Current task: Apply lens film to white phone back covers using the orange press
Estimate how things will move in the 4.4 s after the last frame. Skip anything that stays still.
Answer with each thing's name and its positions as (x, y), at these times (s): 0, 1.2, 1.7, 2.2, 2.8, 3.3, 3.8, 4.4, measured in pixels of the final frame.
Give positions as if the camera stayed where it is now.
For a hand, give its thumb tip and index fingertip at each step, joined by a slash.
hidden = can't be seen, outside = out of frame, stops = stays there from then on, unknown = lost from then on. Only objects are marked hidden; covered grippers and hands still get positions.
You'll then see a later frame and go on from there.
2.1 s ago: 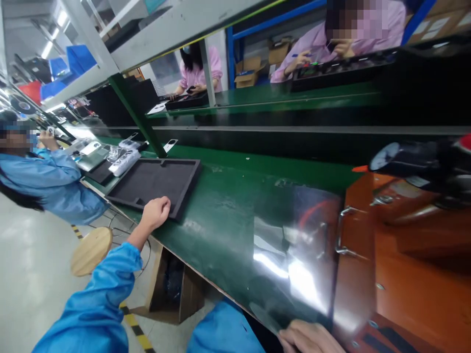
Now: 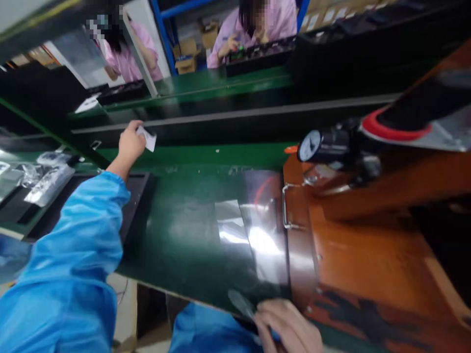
white phone back cover: (146, 138) (197, 305) (189, 308) (186, 314) (189, 311) (185, 322) outside hidden
clear round lens film: (241, 303) (200, 264) (200, 263) (201, 262) (201, 262) (199, 266) (231, 322) hidden
left hand: (146, 137)/(143, 133) (221, 340)/(203, 286) (220, 339)/(202, 288) (218, 340)/(201, 290) (218, 337)/(201, 289) (218, 338)/(201, 289) (174, 316)/(170, 271) (197, 300)/(197, 262)
right hand: (266, 319)/(259, 328) (206, 255)/(209, 267) (204, 256)/(207, 268) (206, 255)/(208, 265) (210, 256)/(209, 264) (211, 280)/(207, 268) outside outside/(459, 264)

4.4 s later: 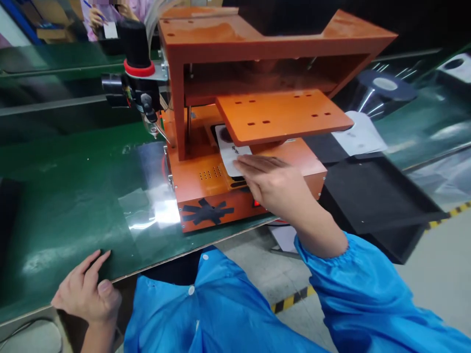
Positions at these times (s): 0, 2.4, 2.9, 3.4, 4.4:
white phone back cover: (233, 152) (258, 157) stops
left hand: (104, 282)/(106, 251) (175, 236)/(152, 207) (206, 210)/(171, 185) (185, 227)/(162, 204) (143, 225)/(141, 215)
right hand: (248, 171)/(229, 163) (324, 180)/(324, 169) (300, 188)/(312, 176) unknown

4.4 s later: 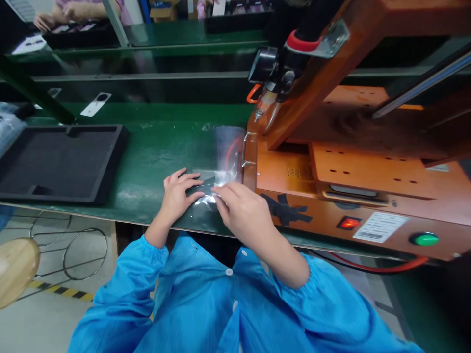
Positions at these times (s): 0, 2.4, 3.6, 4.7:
white phone back cover: (96, 104) (131, 101) (182, 216) (180, 230)
clear round lens film: (208, 191) (204, 218) (173, 203) (185, 227)
left hand: (201, 193)/(203, 184) (120, 123)/(124, 115) (192, 240)/(186, 224) (182, 239)/(188, 236)
right hand: (216, 196)/(210, 195) (217, 223)/(211, 227) (176, 197)/(178, 203) (194, 223)/(195, 228)

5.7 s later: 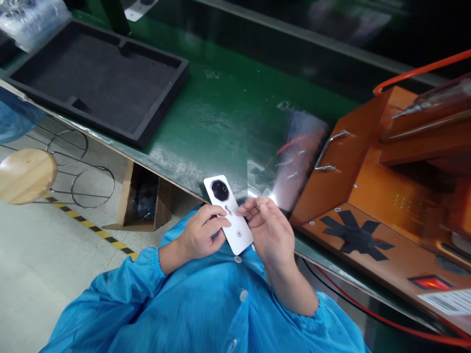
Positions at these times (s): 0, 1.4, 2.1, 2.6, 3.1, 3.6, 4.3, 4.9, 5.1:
white phone back cover: (228, 215) (228, 199) (229, 199) (228, 199) (228, 199) (227, 199) (227, 199) (224, 196) (230, 215)
clear round lens film: (232, 210) (225, 178) (221, 179) (221, 180) (221, 179) (220, 179) (220, 179) (222, 180) (235, 194)
left hand: (220, 225)/(228, 227) (214, 213)/(226, 208) (214, 212)/(220, 205) (214, 212)/(220, 205) (214, 212)/(220, 206) (214, 212)/(220, 206) (214, 212)/(219, 205) (201, 218)/(209, 197) (234, 194)/(240, 183)
right hand: (260, 203)/(254, 206) (238, 177)/(236, 185) (228, 177)/(226, 182) (230, 176)/(227, 179) (231, 175)/(227, 179) (232, 175)/(228, 178) (228, 176)/(228, 177) (230, 230)/(221, 217) (253, 254)/(248, 246)

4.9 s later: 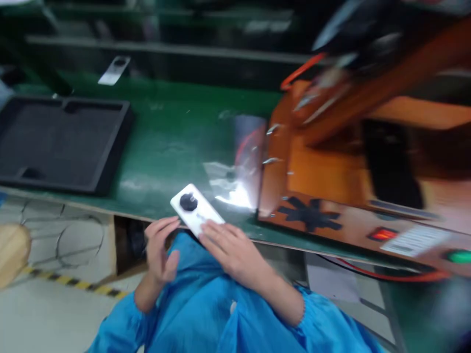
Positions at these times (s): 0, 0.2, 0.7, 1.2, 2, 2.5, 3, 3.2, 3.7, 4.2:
white phone back cover: hidden hidden hidden (311, 244) (283, 260) (285, 262) (294, 266) (303, 270) (314, 235) (318, 235)
white phone back cover: (199, 214) (203, 234) (449, 259) (399, 160) (384, 164) (376, 155) (367, 174) (367, 172) (396, 197) (396, 197)
clear round lens film: (188, 202) (195, 216) (460, 219) hidden hidden hidden hidden hidden hidden hidden
left hand: (175, 248)/(178, 224) (187, 221)/(188, 209) outside (318, 242)/(289, 232) (261, 254)/(251, 261) (264, 256)/(254, 265) (268, 258)/(257, 270) (280, 261)/(277, 269) (292, 233)/(280, 241) (293, 233)/(279, 243)
right hand: (209, 248)/(197, 238) (227, 269)/(221, 263) (466, 316)/outside (419, 182)/(392, 154) (388, 179)/(373, 159) (366, 162)/(377, 156) (334, 139)/(348, 128) (365, 143)/(369, 131) (419, 253)/outside (436, 256)/outside

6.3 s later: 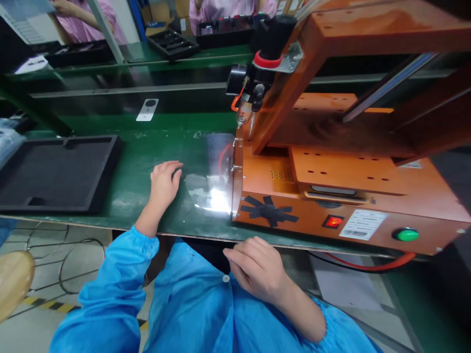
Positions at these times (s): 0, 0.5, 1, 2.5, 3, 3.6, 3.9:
white phone back cover: (147, 109) (147, 109) (147, 109) (157, 96) (149, 190) (173, 214) (175, 212)
clear round lens film: hidden hidden (182, 189) hidden hidden (175, 193) (170, 198)
left hand: (181, 171)/(184, 166) (189, 196)/(190, 186) (185, 191)/(190, 191) (153, 102)/(152, 106) (130, 206)/(128, 200) (186, 242)/(182, 226) (191, 241)/(185, 223)
right hand: (232, 254)/(223, 253) (194, 185)/(187, 180) (186, 190)/(187, 192) unknown

